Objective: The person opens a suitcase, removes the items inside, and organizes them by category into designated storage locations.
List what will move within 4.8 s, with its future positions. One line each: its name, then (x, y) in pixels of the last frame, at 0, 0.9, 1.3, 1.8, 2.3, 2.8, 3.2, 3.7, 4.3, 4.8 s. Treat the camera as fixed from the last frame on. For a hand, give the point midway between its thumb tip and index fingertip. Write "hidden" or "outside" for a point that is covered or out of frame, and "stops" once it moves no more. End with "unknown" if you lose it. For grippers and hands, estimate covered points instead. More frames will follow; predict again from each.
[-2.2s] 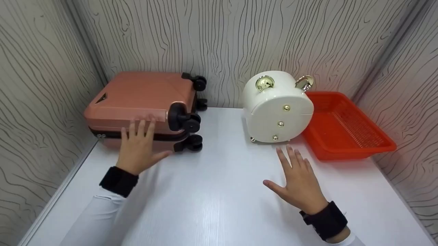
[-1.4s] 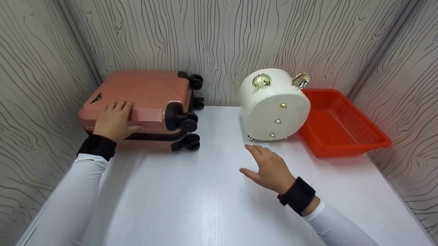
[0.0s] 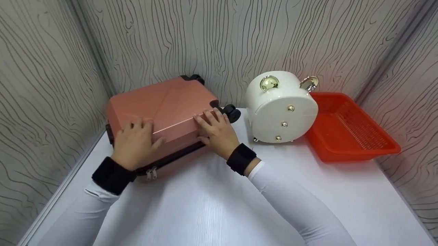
pink hard-shell suitcase: (166, 122) (174, 127) (179, 127) (189, 126) (196, 127) stops
left hand: (167, 139) (183, 146) (145, 123) (165, 139) (177, 144) (187, 148) stops
right hand: (202, 133) (226, 121) (191, 157) (222, 153) (258, 154) (251, 162) (257, 167) (248, 185) (214, 188) (204, 191)

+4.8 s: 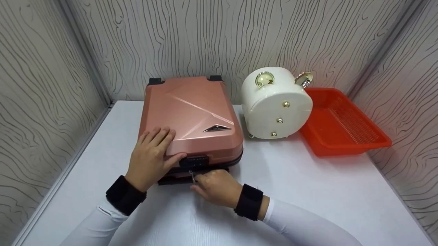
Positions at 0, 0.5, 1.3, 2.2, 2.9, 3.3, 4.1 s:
left hand: (185, 149) (193, 183) (193, 187) (144, 187) (141, 158) (150, 137) (168, 151)
right hand: (201, 189) (212, 153) (207, 152) (208, 153) (208, 154) (219, 152) (227, 149)

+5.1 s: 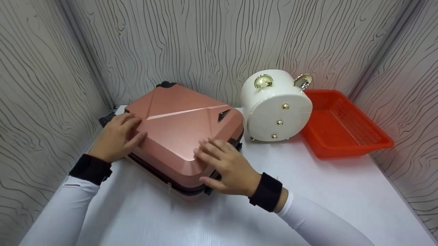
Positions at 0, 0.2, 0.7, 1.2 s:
left hand: (152, 133) (150, 134) (156, 143) (170, 154)
right hand: (206, 166) (195, 176) (210, 164) (236, 133)

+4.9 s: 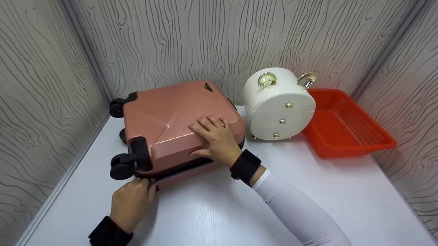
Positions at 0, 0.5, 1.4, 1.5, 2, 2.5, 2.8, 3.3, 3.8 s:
left hand: (157, 194) (157, 198) (146, 179) (149, 177) (186, 186) (208, 184) (168, 154) (126, 144) (134, 150)
right hand: (195, 146) (202, 145) (206, 144) (209, 143) (225, 133) (223, 134) (204, 155) (200, 172) (214, 167)

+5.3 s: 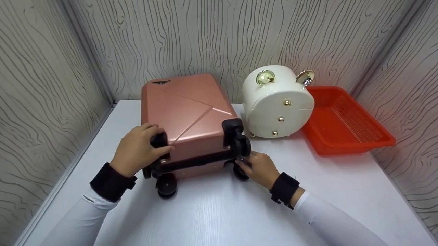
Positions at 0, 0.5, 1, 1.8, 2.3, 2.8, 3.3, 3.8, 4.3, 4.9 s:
left hand: (173, 147) (174, 145) (174, 145) (173, 146) (154, 171) (176, 190) (174, 190) (169, 190) (144, 187) (144, 160)
right hand: (243, 168) (238, 173) (202, 182) (181, 186) (203, 148) (220, 136) stops

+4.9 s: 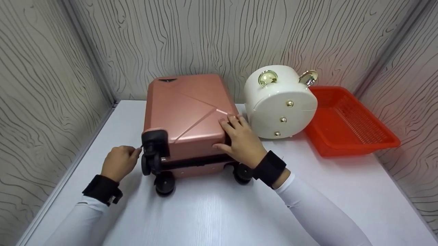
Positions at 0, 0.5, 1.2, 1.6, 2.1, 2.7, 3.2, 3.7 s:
pink hard-shell suitcase: (192, 125) (191, 125) (192, 125) (189, 123) (179, 117) (165, 124) (156, 125) (161, 129)
left hand: (145, 161) (141, 146) (192, 157) (194, 154) (178, 140) (134, 133) (108, 129) (89, 139)
right hand: (222, 138) (224, 136) (242, 151) (238, 143) (220, 122) (225, 162) (228, 170) (236, 172)

